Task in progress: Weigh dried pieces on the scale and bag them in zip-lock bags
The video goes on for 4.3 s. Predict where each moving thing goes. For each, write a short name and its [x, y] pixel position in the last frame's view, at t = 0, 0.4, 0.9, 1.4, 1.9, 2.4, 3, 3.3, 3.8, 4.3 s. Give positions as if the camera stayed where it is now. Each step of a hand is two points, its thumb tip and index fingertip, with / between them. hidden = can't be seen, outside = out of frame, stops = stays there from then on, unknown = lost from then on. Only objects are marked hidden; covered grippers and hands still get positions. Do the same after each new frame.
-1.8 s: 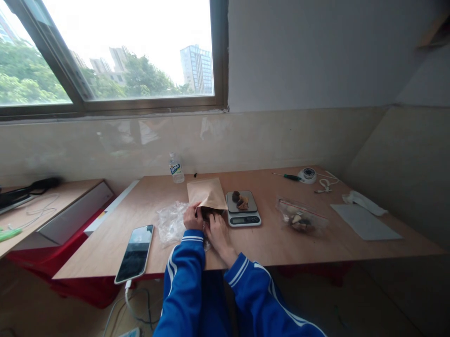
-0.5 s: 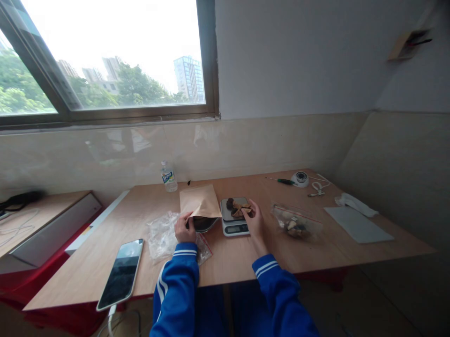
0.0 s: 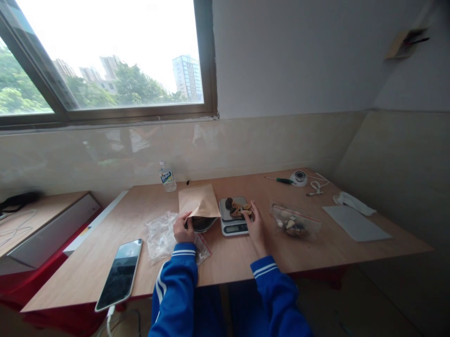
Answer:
right hand: [245, 212]/[251, 201] [251, 211]/[256, 203] [255, 210]/[259, 208] [246, 211]/[252, 212] [248, 216]/[244, 215] [195, 227]/[191, 221] [199, 229]/[199, 221] [204, 234]/[205, 223] [204, 232]/[199, 225] [247, 218]/[242, 214]

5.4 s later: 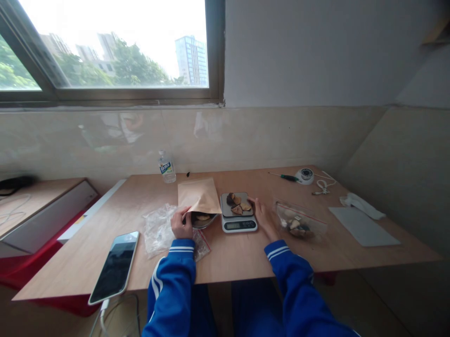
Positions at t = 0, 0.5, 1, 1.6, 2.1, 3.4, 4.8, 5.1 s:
right hand: [257, 200]/[249, 199] [257, 199]/[256, 194] [252, 204]/[246, 199] [198, 226]/[192, 218] [198, 227]/[190, 217] [234, 214]/[225, 213] [262, 223]/[255, 224] [262, 223]/[254, 225]

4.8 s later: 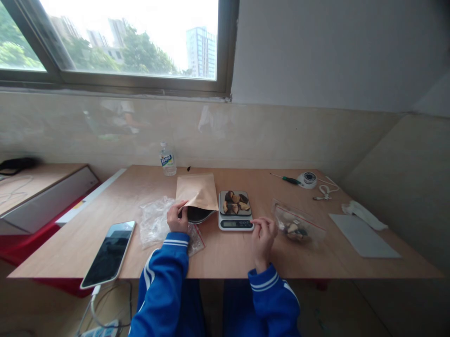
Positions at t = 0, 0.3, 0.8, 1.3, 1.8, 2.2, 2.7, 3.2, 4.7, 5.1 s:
clear zip-lock bag with red seal: [188, 239] [188, 239] [188, 239] [187, 234] [213, 221] [223, 223] [227, 238] [209, 250] [208, 248] [207, 244]
handful of tan dried slices: [233, 208] [233, 208] [233, 208] [233, 208] [233, 208] [233, 208] [234, 209] [235, 210] [210, 229] [202, 238]
left hand: [185, 206]/[186, 203] [181, 205]/[182, 198] [182, 217]/[190, 211] [194, 235]/[193, 238] [219, 236]/[216, 229] [225, 237]/[222, 231] [206, 235]/[202, 242] [206, 239]/[201, 243] [205, 234]/[204, 238] [202, 233]/[201, 235]
right hand: [259, 224]/[251, 224] [259, 224]/[251, 224] [254, 222]/[248, 214] [254, 227]/[247, 224] [223, 229]/[217, 230] [227, 235]/[224, 234] [252, 233]/[248, 236] [235, 209]/[240, 207] [210, 228]/[212, 228] [208, 245]/[208, 234]

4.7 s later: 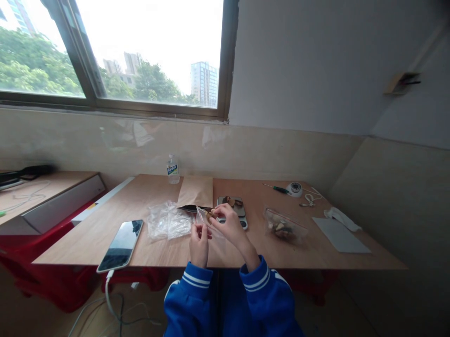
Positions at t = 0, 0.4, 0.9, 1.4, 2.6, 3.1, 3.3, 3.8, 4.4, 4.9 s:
clear zip-lock bag with red seal: [210, 230] [208, 229] [207, 225] [204, 224] [212, 233] [214, 232] [204, 231] [204, 230] [204, 230] [216, 223]
handful of tan dried slices: [212, 216] [207, 217] [209, 225] [205, 226] hidden hidden [205, 231] [204, 228] [205, 228] [216, 224]
handful of dark brown dried slices: [230, 201] [230, 201] [230, 201] [229, 204] [218, 217] [216, 227] [206, 226] [206, 224] [205, 223] [213, 218]
left hand: [207, 224]/[205, 229] [205, 224]/[203, 227] [204, 222]/[202, 226] [202, 223]/[200, 227] [209, 224]/[207, 229] [207, 223]/[206, 229] [190, 227]/[193, 234] [191, 225]/[194, 233] [191, 223]/[194, 233] [210, 223]/[211, 227]
right hand: [211, 217]/[213, 216] [211, 222]/[210, 216] [216, 217]/[211, 210] [220, 209]/[222, 199] [219, 215]/[217, 210] [219, 214]/[216, 208] [232, 205]/[228, 199] [243, 199]/[241, 200] [238, 205]/[232, 207] [218, 240]/[219, 215]

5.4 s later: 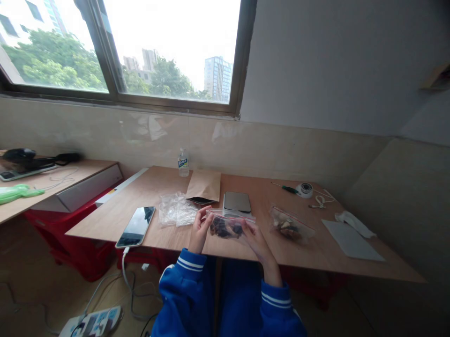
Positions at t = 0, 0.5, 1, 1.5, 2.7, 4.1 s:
left hand: [212, 215]/[211, 209] [209, 213]/[212, 216] [217, 218]/[214, 218] [208, 218]/[208, 219] [207, 219]/[206, 220] [215, 222]/[212, 222]
right hand: [242, 221]/[230, 222] [244, 217]/[243, 219] [246, 220]/[245, 220] [252, 221]/[246, 219] [245, 222]/[244, 221] [245, 222]/[244, 222]

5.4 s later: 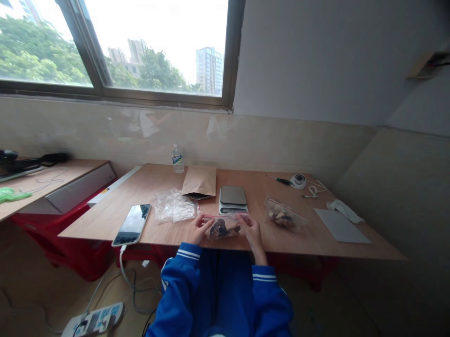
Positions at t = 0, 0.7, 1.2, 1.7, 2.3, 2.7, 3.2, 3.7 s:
left hand: [215, 220]/[212, 220] [216, 222]/[215, 221] [213, 219]/[211, 221] [213, 219]/[211, 218] [212, 219]/[212, 216] [215, 220]/[213, 220] [216, 216]/[216, 215] [220, 219]/[224, 218]
right hand: [238, 217]/[236, 216] [237, 216]/[235, 216] [236, 217]/[233, 213] [235, 217]/[235, 217] [233, 220]/[230, 217] [230, 218]/[230, 217] [235, 213]/[233, 202] [228, 217]/[223, 223]

